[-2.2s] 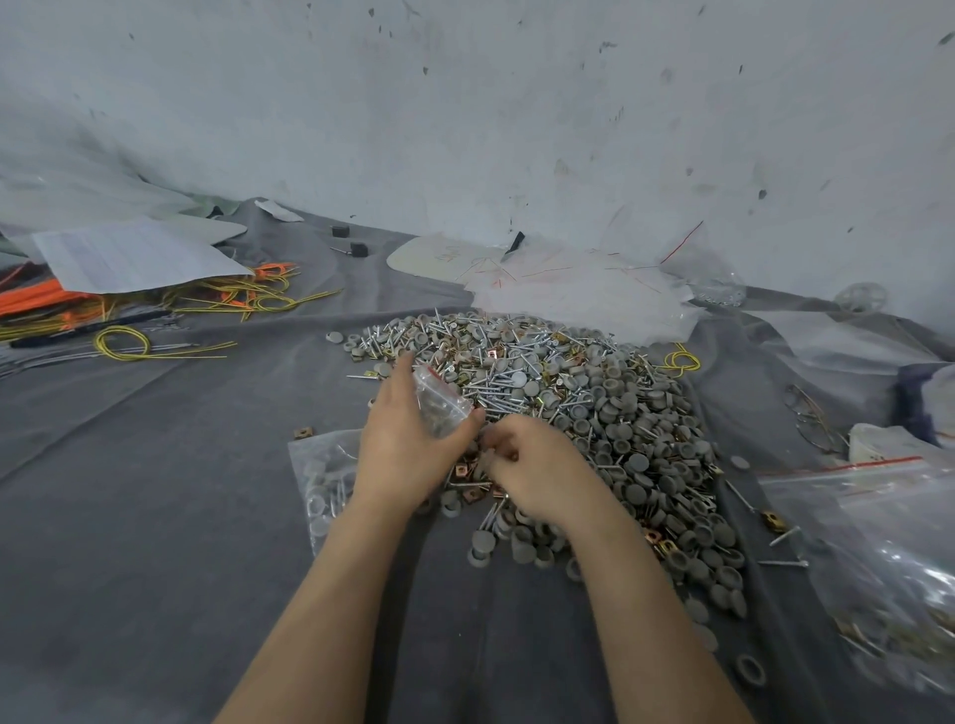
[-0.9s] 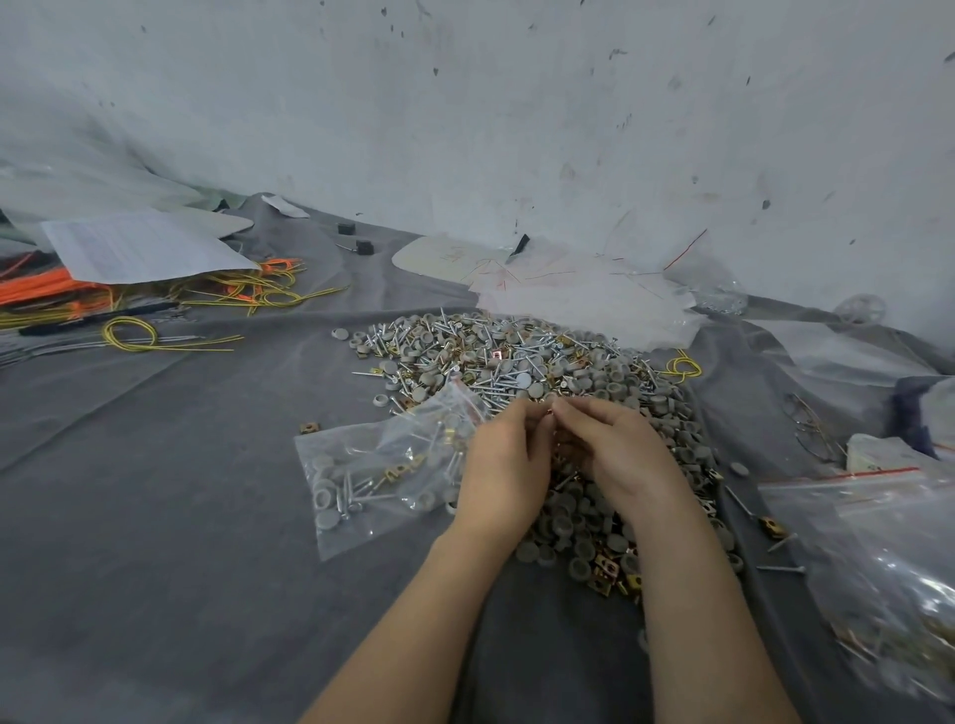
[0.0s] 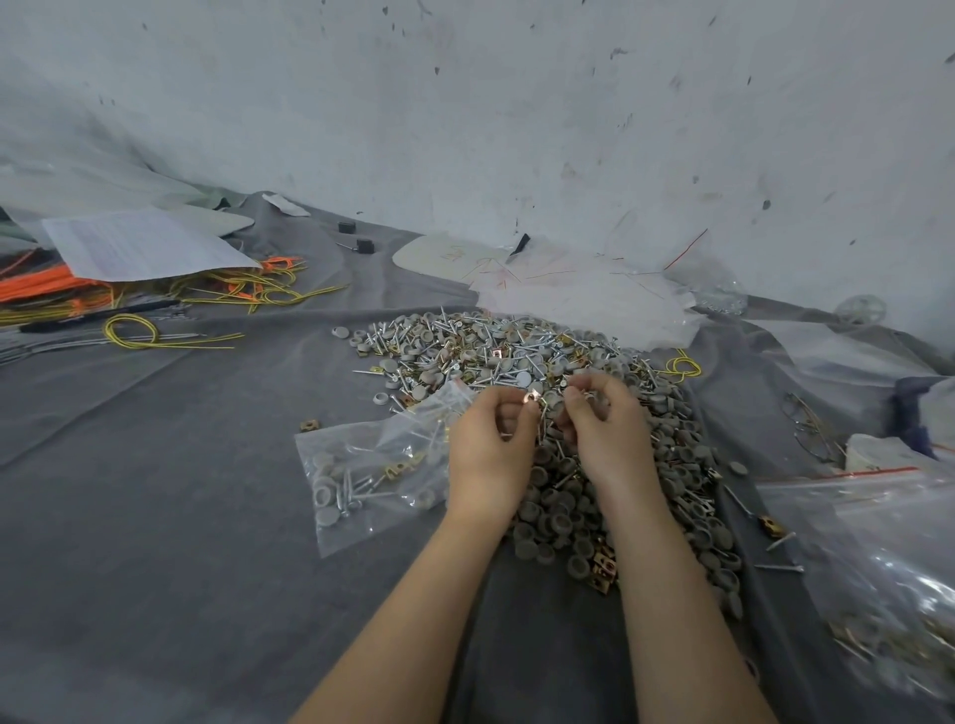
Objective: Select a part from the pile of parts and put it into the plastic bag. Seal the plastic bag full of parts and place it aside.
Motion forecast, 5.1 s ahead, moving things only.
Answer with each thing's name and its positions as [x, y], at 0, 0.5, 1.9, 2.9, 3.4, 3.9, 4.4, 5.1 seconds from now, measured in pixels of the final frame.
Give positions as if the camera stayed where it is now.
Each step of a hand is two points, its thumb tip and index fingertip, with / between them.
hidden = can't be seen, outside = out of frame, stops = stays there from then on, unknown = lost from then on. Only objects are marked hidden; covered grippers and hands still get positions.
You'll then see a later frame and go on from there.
clear zip bag filled with screws, caps and clips: [385, 470] [385, 470] [405, 458] [416, 413] [514, 371] [638, 480] [675, 485] outside
small brass clip nut: [569, 385] [552, 400] [533, 408] hidden hidden hidden hidden hidden
left hand: [531, 400]/[531, 398] [538, 426]/[493, 346] [483, 456]/[432, 359] [521, 409]/[436, 303] [500, 289]/[459, 227] [622, 354]/[616, 370] [641, 341]/[626, 362] outside/[954, 300]
right hand: [569, 385]/[561, 382] [554, 387]/[547, 405] [540, 390]/[532, 417] [473, 341]/[486, 335] [571, 291]/[566, 285] [653, 359]/[644, 319] [639, 338]/[630, 345] outside

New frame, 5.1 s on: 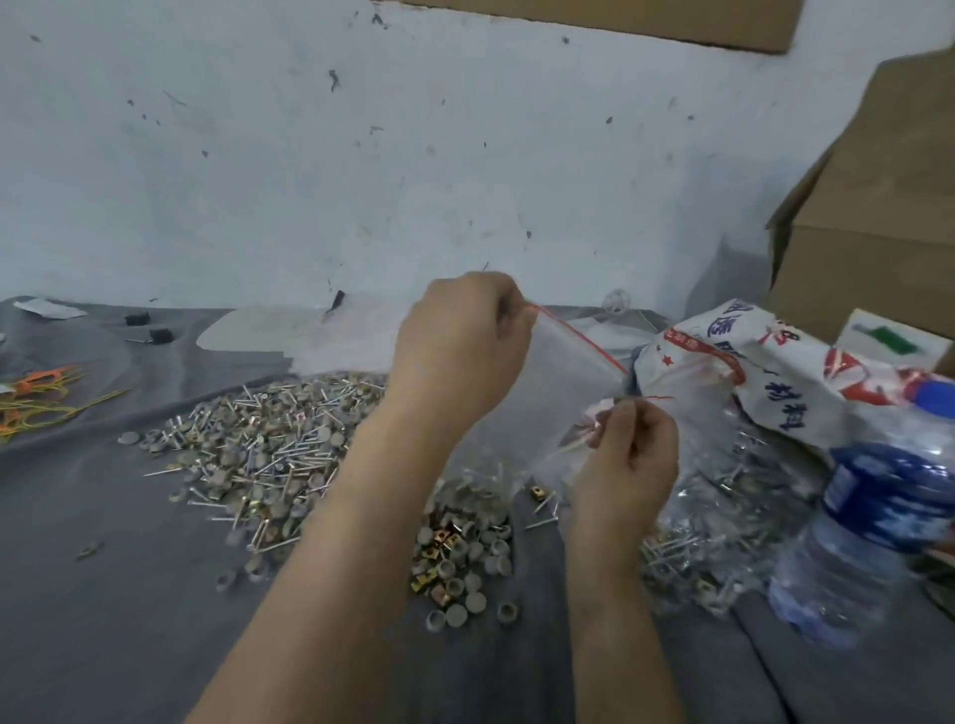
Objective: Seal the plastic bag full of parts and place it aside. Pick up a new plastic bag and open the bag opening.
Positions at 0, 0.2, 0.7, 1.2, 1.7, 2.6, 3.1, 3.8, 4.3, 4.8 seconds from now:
clear zip bag filled with screws, caps and clips: [530, 411] [774, 315] [719, 423] hidden hidden hidden hidden [606, 491] stops
clear zip bag, nearly empty: hidden hidden hidden hidden [333, 330] [336, 342] [313, 314] [306, 431] [299, 423] [281, 428]
left hand: [524, 302]/[517, 322] [697, 258]/[699, 282] [555, 354]/[539, 346] [313, 319]/[315, 313] [302, 334]/[304, 329] [316, 338]/[315, 337] [289, 300]/[312, 311] [303, 476]/[316, 462] [298, 481]/[308, 494] [287, 460]/[295, 486]
right hand: [625, 402]/[612, 397] [681, 350]/[706, 315] [636, 395]/[639, 403] [353, 346]/[356, 350] [368, 371]/[374, 374] [362, 351]/[384, 374] [332, 317]/[331, 284] [297, 465]/[303, 453] [293, 471]/[306, 463] [302, 464]/[298, 452]

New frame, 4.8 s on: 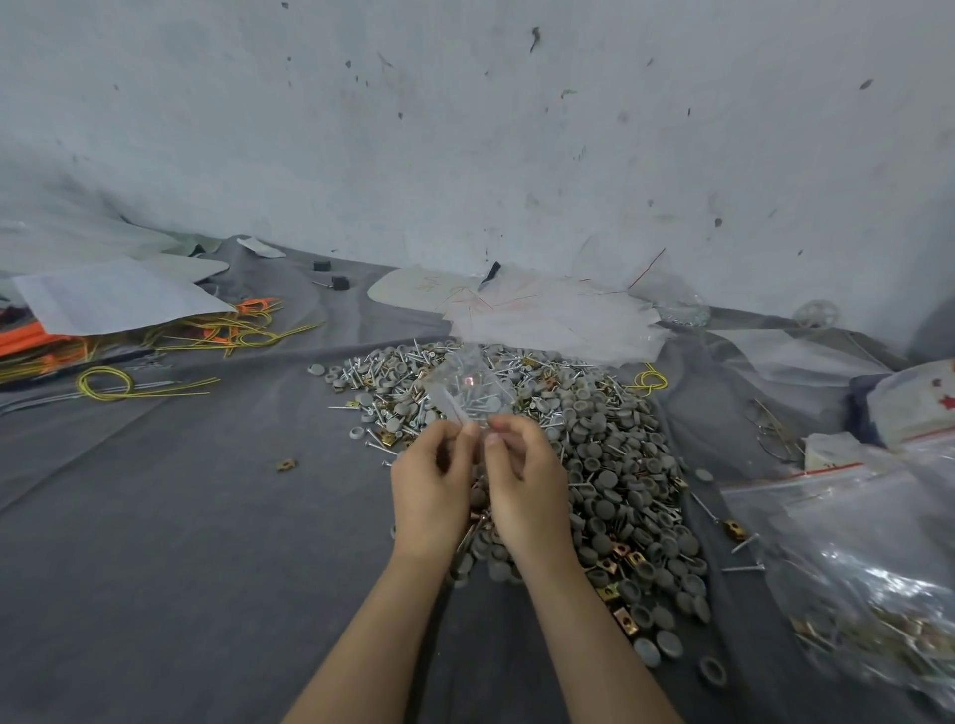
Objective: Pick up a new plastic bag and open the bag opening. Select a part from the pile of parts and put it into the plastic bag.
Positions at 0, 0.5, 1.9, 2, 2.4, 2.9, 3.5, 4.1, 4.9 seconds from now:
clear zip bag, nearly empty: [470, 390] [448, 406] [498, 418] [475, 399] [401, 416] [471, 387] [537, 403] [454, 359] [214, 479]
left hand: [471, 424]/[476, 453] [468, 428]/[467, 455] [502, 460]/[495, 474] [486, 443]/[480, 462] [460, 439]/[466, 418] [467, 383]/[395, 382] [583, 405]/[579, 392] [483, 364]/[370, 347] [339, 425]/[274, 355]
right hand: [485, 432]/[483, 419] [472, 442]/[464, 432] [560, 425]/[551, 434] [535, 424]/[539, 429] [458, 436]/[451, 418] [573, 391]/[508, 391] [643, 390]/[554, 363] [558, 380]/[498, 379] [349, 439]/[328, 424]

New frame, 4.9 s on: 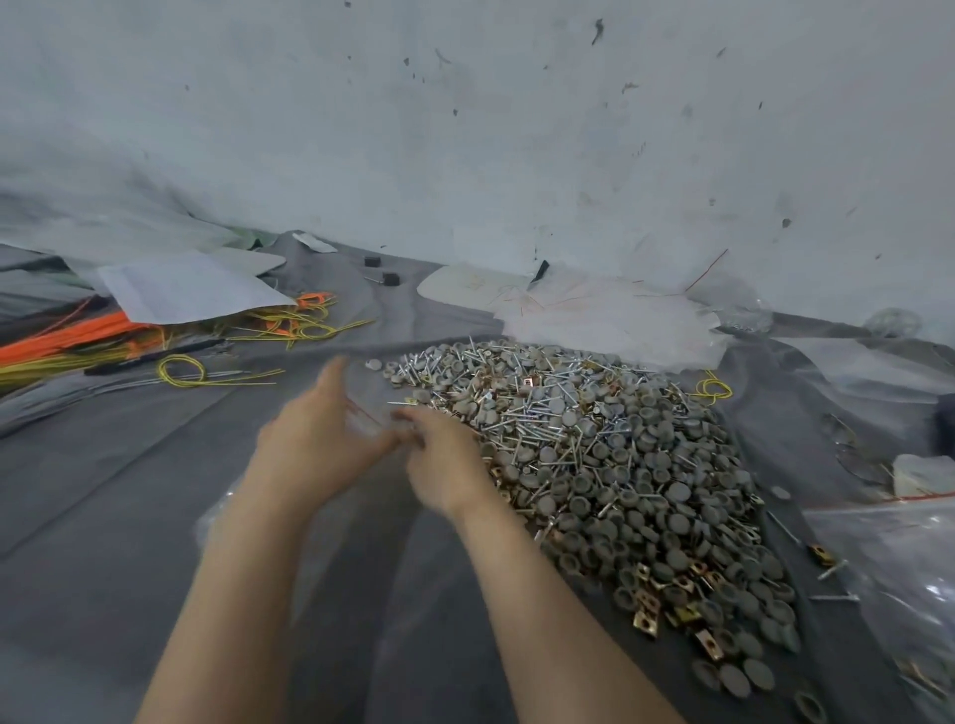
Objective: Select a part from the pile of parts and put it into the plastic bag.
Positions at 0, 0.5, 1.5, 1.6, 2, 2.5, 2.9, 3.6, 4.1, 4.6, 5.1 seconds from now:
clear zip bag, nearly empty: [291, 470] [327, 484] [417, 505] [417, 506] [391, 501] [387, 501] [410, 501] [390, 507] [399, 509] [409, 512] [409, 512]
small brass clip nut: hidden hidden hidden hidden hidden hidden hidden hidden [537, 428] [571, 422] [567, 435]
left hand: [410, 423]/[346, 350] [453, 418]/[372, 349] [542, 477]/[478, 382] [536, 471]/[478, 381] [497, 436]/[434, 379] [495, 433]/[430, 378] [526, 455]/[472, 390] [494, 433]/[431, 384] [505, 445]/[452, 389] [572, 444]/[569, 408] [561, 440]/[564, 436]
right hand: [414, 436]/[392, 420] [458, 445]/[444, 430] [522, 437]/[524, 426] [513, 440]/[509, 427] [504, 456]/[498, 438] [515, 459]/[513, 445] [536, 426]/[532, 418] [501, 479]/[508, 466] [543, 422]/[532, 418] [569, 411]/[575, 412] [566, 435]/[564, 430]

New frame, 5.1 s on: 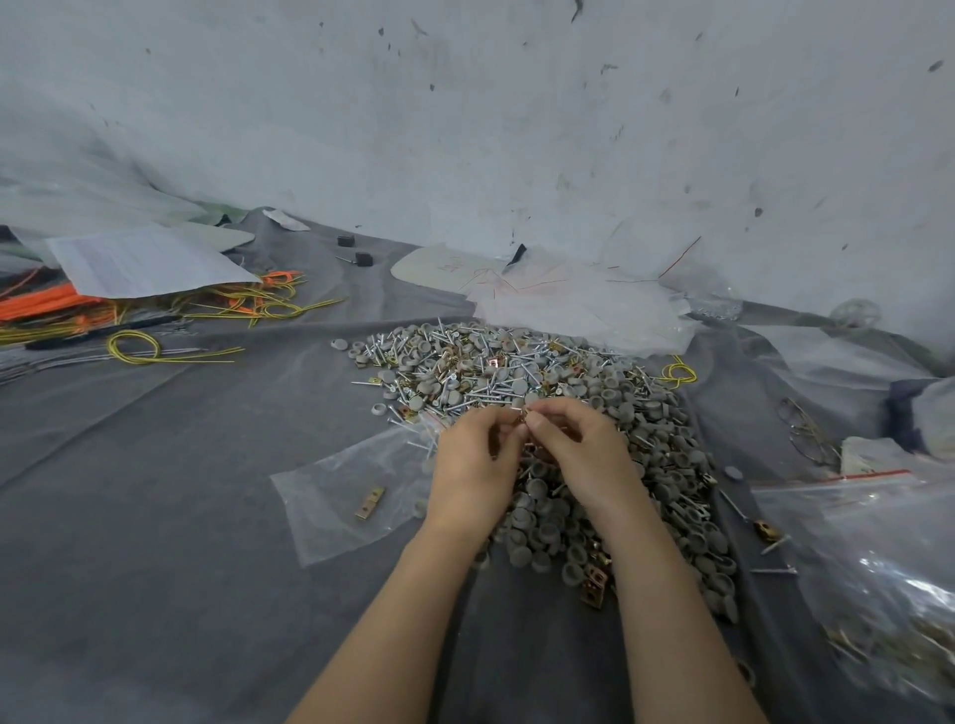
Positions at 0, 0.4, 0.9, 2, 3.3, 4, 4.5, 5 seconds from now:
small brass clip nut: [525, 413] [532, 413] [523, 415] [549, 409] [552, 405] [516, 412] hidden hidden
left hand: [520, 419]/[523, 415] [531, 419]/[534, 421] [529, 415]/[534, 429] [529, 420]/[529, 424] [491, 466]/[437, 375] [502, 454]/[438, 361] [505, 467]/[445, 369] [486, 450]/[429, 369]
right hand: [525, 414]/[521, 408] [530, 404]/[521, 411] [528, 403]/[530, 404] [555, 395]/[559, 398] [553, 399]/[558, 392] [515, 408]/[518, 403] [557, 429]/[555, 429] [534, 432]/[532, 436]

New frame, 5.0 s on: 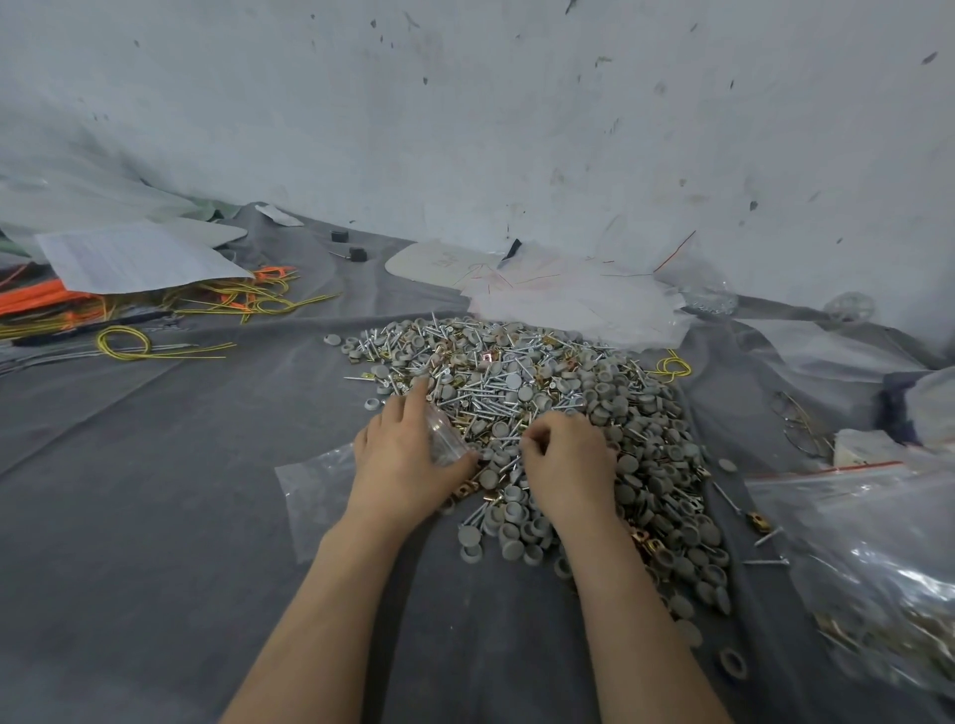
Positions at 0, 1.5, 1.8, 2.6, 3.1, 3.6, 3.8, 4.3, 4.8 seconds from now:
clear zip bag, nearly empty: [358, 478] [379, 479] [382, 487] stops
small brass clip nut: hidden [497, 415] [509, 411] [515, 399] [509, 399] [503, 403] [509, 403] [519, 406] [510, 406]
left hand: [480, 444]/[422, 364] [489, 437]/[447, 365] [520, 457]/[482, 374] [509, 404]/[514, 397] [504, 403]/[509, 405] [497, 403]/[498, 405] [505, 405]/[505, 412] [518, 411]/[513, 418] [507, 407]/[504, 419]
right hand: [528, 426]/[525, 429] [497, 410]/[491, 395] [513, 405]/[508, 394] [529, 388]/[516, 384] [514, 396]/[507, 391] [513, 399]/[509, 394] [518, 397]/[513, 394] [515, 407]/[503, 418] [517, 393]/[514, 399]

